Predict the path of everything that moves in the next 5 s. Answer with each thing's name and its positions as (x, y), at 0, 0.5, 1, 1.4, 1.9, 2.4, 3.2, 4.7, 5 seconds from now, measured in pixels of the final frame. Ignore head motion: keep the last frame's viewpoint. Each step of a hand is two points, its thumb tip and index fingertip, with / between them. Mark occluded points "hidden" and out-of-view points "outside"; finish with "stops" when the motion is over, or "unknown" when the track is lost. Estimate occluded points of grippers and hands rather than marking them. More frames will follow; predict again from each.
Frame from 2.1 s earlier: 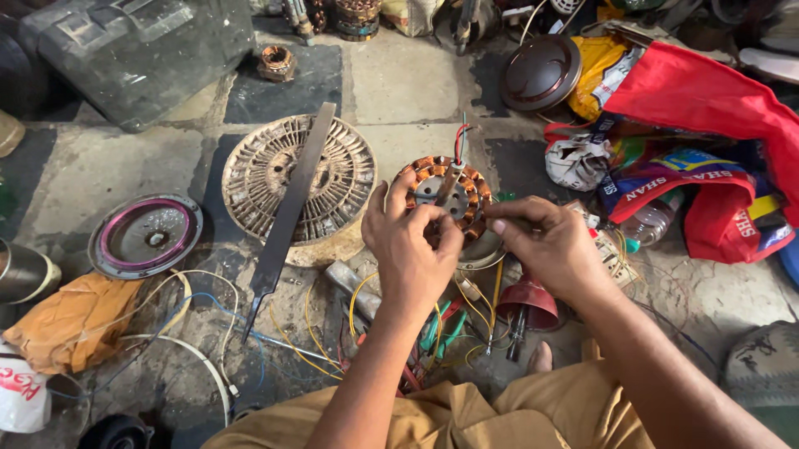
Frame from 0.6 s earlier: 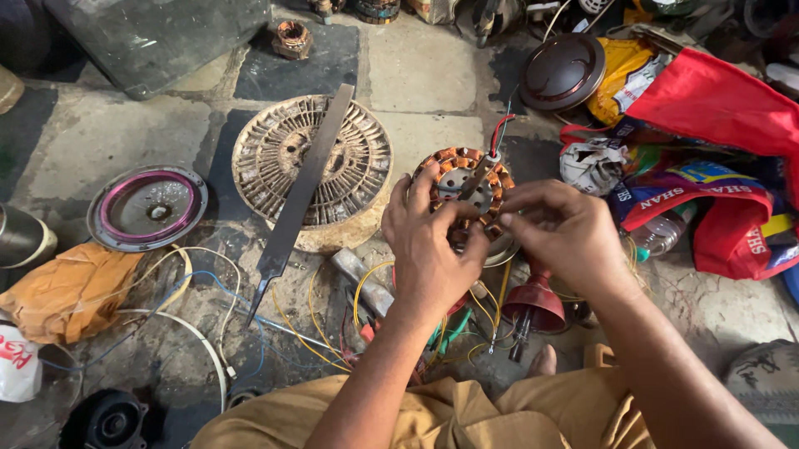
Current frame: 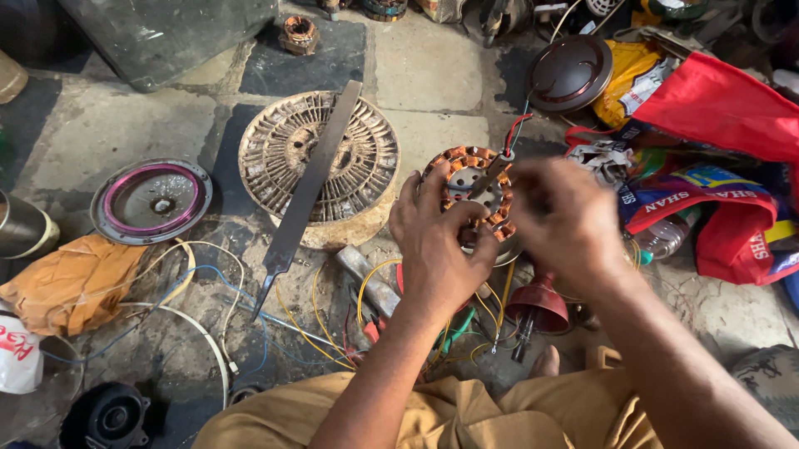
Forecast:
left hand: (486, 234)/(482, 213) (484, 234)/(480, 206) (483, 233)/(482, 211) (482, 236)/(481, 208) (484, 221)/(476, 209) (464, 214)/(460, 208) (483, 223)/(477, 204) (449, 225)/(440, 201) (457, 244)/(447, 221)
right hand: (519, 192)/(521, 168) (499, 224)/(492, 205) (533, 205)/(532, 192) (493, 215)/(493, 190) (564, 223)/(563, 218) (517, 296)/(500, 281) (493, 215)/(496, 202) (497, 299)/(507, 286) (506, 262)/(509, 241)

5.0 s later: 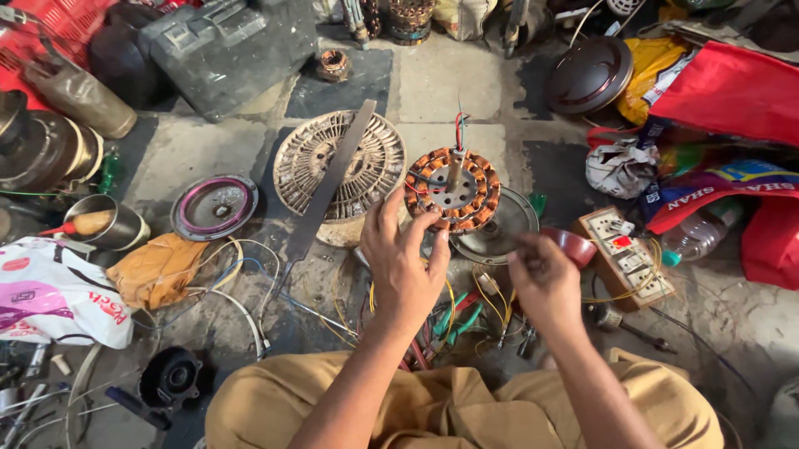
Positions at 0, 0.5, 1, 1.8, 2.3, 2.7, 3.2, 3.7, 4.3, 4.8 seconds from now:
fan stator with copper coils and shaft: (452, 191) (453, 190) (456, 189) (459, 188) (469, 187) (464, 188) (468, 188) (474, 187) (470, 187) (467, 188)
left hand: (445, 236)/(432, 214) (453, 224)/(447, 211) (459, 220)/(451, 208) (482, 222)/(463, 200) (481, 223)/(471, 196) (486, 221)/(474, 204) (490, 223)/(479, 201) (488, 224)/(481, 199) (491, 223)/(482, 196) (489, 224)/(479, 203)
right hand: (509, 258)/(512, 238) (481, 234)/(464, 204) (486, 243)/(468, 210) (484, 220)/(475, 188) (500, 198)/(502, 216) (510, 221)/(489, 189) (505, 214)/(502, 198) (513, 197)/(511, 214) (505, 211)/(507, 200) (511, 231)/(494, 197)

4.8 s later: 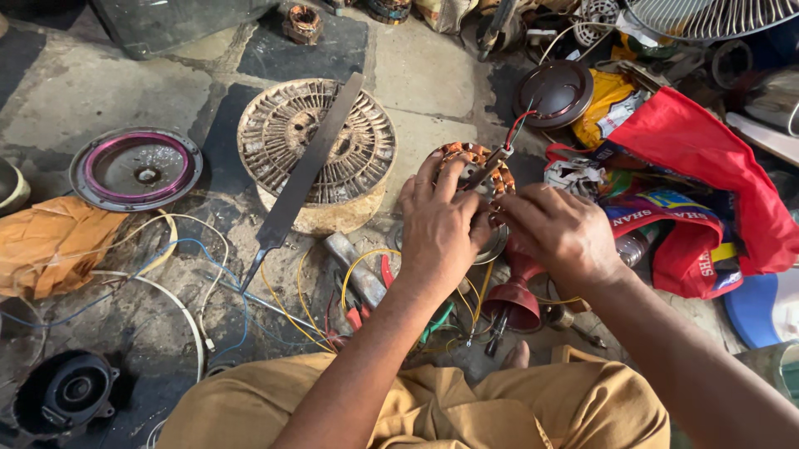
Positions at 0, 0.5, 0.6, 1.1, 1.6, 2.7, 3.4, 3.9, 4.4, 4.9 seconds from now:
left hand: (483, 226)/(475, 204) (483, 224)/(484, 202) (483, 222)/(481, 202) (486, 225)/(483, 204) (484, 226)/(478, 205) (484, 227)/(479, 208) (485, 225)/(478, 207) (485, 224)/(481, 207) (442, 195)/(451, 166) (373, 239)/(378, 212)
right hand: (511, 235)/(502, 200) (506, 204)/(502, 216) (511, 205)/(507, 198) (500, 210)/(500, 213) (504, 212)/(505, 201) (514, 239)/(504, 203) (511, 233)/(505, 206) (509, 228)/(506, 202) (552, 257)/(555, 256) (457, 315)/(458, 302)

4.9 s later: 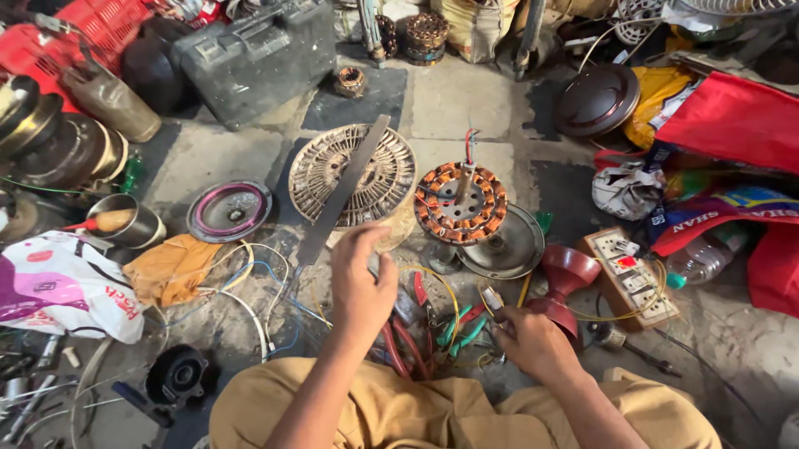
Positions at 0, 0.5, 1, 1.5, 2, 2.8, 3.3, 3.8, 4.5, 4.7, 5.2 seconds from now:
left hand: (385, 254)/(386, 230) (435, 229)/(423, 220) (431, 231)/(423, 221) (430, 215)/(442, 207) (433, 203)/(443, 187) (450, 213)/(446, 203) (434, 227)/(416, 202) (451, 250)/(417, 210) (457, 255)/(418, 210) stops
right hand: (496, 332)/(498, 319) (488, 327)/(491, 318) (488, 329)/(489, 318) (488, 331)/(488, 319) (487, 331)/(489, 319) (463, 226)/(468, 222) (471, 223)/(474, 219) (478, 225)/(481, 214) stops

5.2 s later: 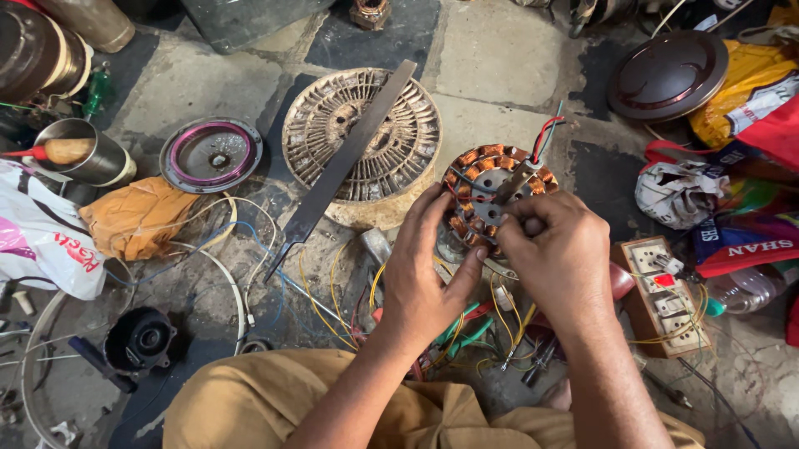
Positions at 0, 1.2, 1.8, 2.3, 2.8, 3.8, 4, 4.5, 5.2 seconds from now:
right hand: (510, 219)/(516, 211) (510, 221)/(510, 203) (511, 222)/(506, 206) (506, 220)/(505, 205) (506, 218)/(506, 206) (524, 234)/(510, 212) (523, 240)/(508, 214) (525, 247)/(503, 218) (509, 236)/(507, 218)

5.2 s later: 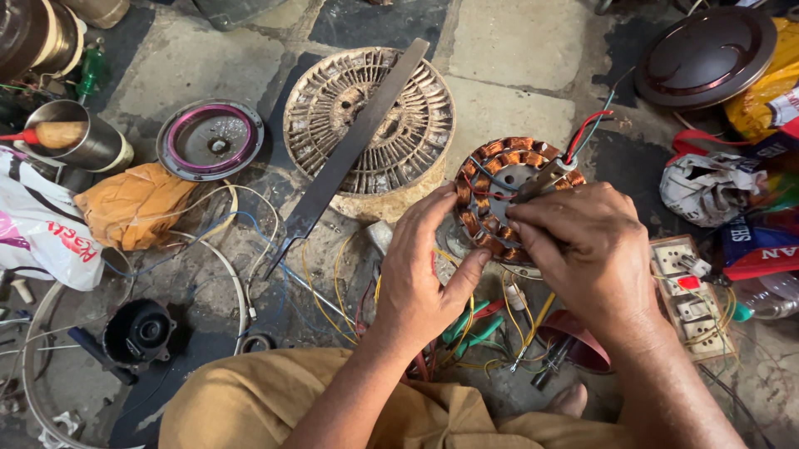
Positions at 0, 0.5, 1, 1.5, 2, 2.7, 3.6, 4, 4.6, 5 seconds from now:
left hand: (482, 252)/(450, 194) (485, 252)/(453, 194) (485, 253)/(453, 196) (487, 253)/(454, 194) (466, 250)/(448, 222) (424, 242)/(418, 220) (494, 262)/(462, 190) (495, 261)/(464, 189) (493, 263)/(463, 191) (476, 243)/(460, 212)
right hand: (522, 231)/(520, 211) (503, 247)/(526, 207) (521, 237)/(526, 208) (515, 237)/(512, 217) (501, 232)/(509, 214) (490, 226)/(491, 207) (530, 215)/(538, 207) (534, 216)/(538, 207) (544, 212)/(551, 208) (520, 217)/(532, 209)

